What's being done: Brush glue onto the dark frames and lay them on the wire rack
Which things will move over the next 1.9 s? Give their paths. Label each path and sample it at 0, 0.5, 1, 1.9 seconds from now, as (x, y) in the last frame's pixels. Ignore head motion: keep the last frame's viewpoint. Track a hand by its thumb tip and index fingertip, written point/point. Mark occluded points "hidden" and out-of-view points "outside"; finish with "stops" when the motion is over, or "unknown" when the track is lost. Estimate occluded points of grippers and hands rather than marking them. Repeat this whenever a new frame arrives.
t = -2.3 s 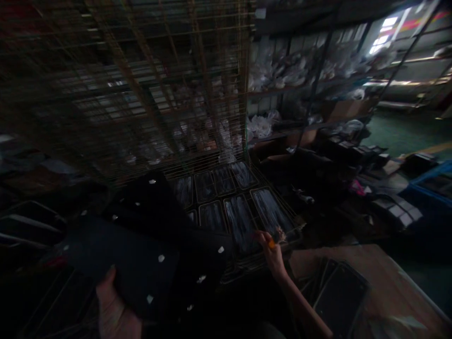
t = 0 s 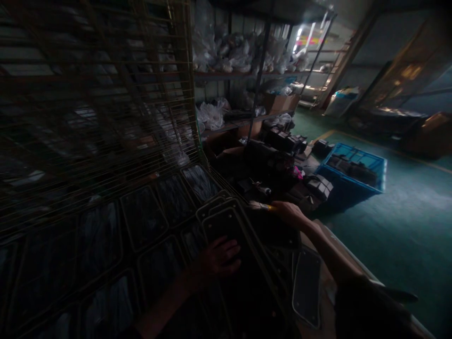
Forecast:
glue brush with orange handle: (266, 207) (324, 234) (297, 221) (327, 198)
dark rectangular frame: (272, 229) (299, 245) (275, 228) (272, 203)
left hand: (228, 266)/(240, 265) (227, 264)/(242, 260) (216, 277)/(244, 263) (228, 282)/(216, 264)
right hand: (276, 211)/(272, 210) (320, 242)/(316, 236) (293, 229)/(292, 230) (305, 219)/(304, 214)

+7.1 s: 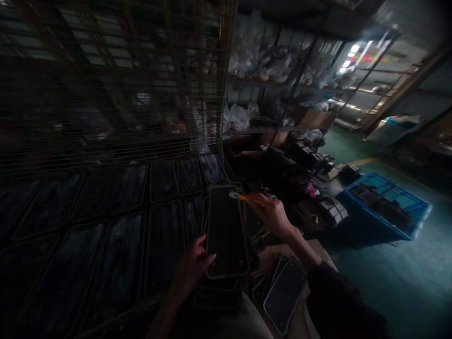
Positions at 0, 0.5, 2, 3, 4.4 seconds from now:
glue brush with orange handle: (244, 199) (236, 201) (228, 254) (244, 196) (233, 222)
right hand: (251, 203)/(247, 198) (239, 206)/(237, 201) (238, 247)/(235, 247) (250, 199)/(246, 196) (241, 218)/(238, 220)

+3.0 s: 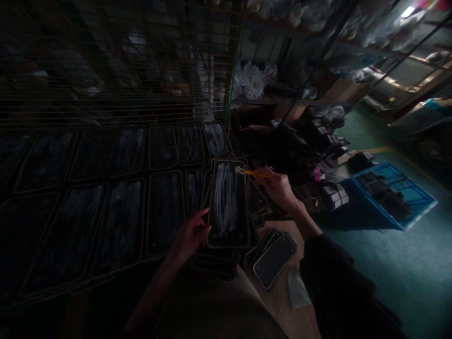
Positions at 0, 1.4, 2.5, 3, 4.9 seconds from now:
glue brush with orange handle: (252, 173) (237, 200) (269, 200) (227, 211) hidden
dark rectangular frame: (229, 202) (229, 205) (234, 208) (225, 205) outside
left hand: (211, 226)/(208, 210) (211, 226)/(208, 212) (214, 223)/(212, 216) (210, 224)/(210, 219) outside
right hand: (258, 178)/(254, 173) (247, 197)/(243, 198) (271, 219)/(267, 208) (229, 225)/(223, 215) unknown

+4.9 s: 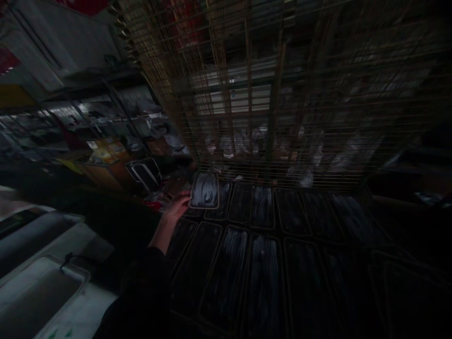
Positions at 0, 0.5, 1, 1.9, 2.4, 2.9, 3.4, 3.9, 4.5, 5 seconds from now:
dark rectangular frame: (206, 190) hidden hidden (198, 197) stops
dark rectangular frame: (417, 301) (417, 301) (417, 301) outside outside outside outside outside outside outside

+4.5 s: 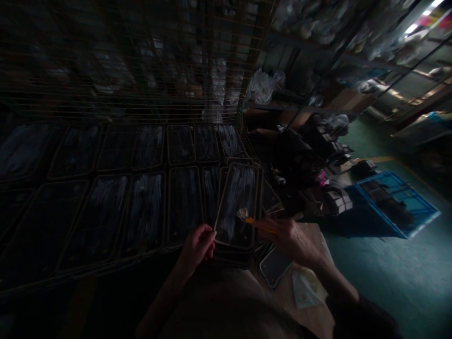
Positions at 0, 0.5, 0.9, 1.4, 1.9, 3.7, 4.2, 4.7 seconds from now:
glue brush with orange handle: (252, 221) (238, 220) (258, 238) (267, 201) (264, 171) hidden hidden (263, 200)
dark rectangular frame: (238, 204) (238, 204) (239, 202) (239, 204) (240, 205) (38, 119) outside outside
left hand: (217, 231)/(214, 236) (216, 230)/(215, 235) (217, 232)/(215, 237) (219, 231)/(215, 236) (220, 231)/(217, 234) outside (32, 159)/(26, 162) unknown
right hand: (264, 232)/(255, 226) (249, 228)/(241, 224) (274, 236)/(265, 234) (281, 208)/(274, 205) (273, 169)/(268, 168) unknown

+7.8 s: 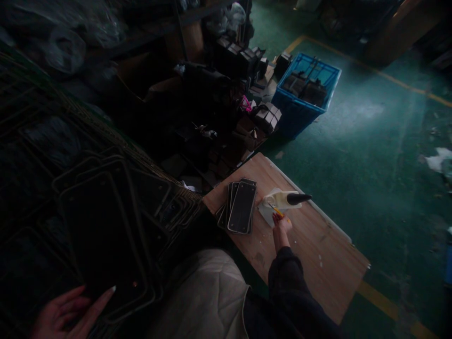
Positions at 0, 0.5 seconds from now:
right hand: (284, 210)/(280, 211) (273, 210)/(272, 208)

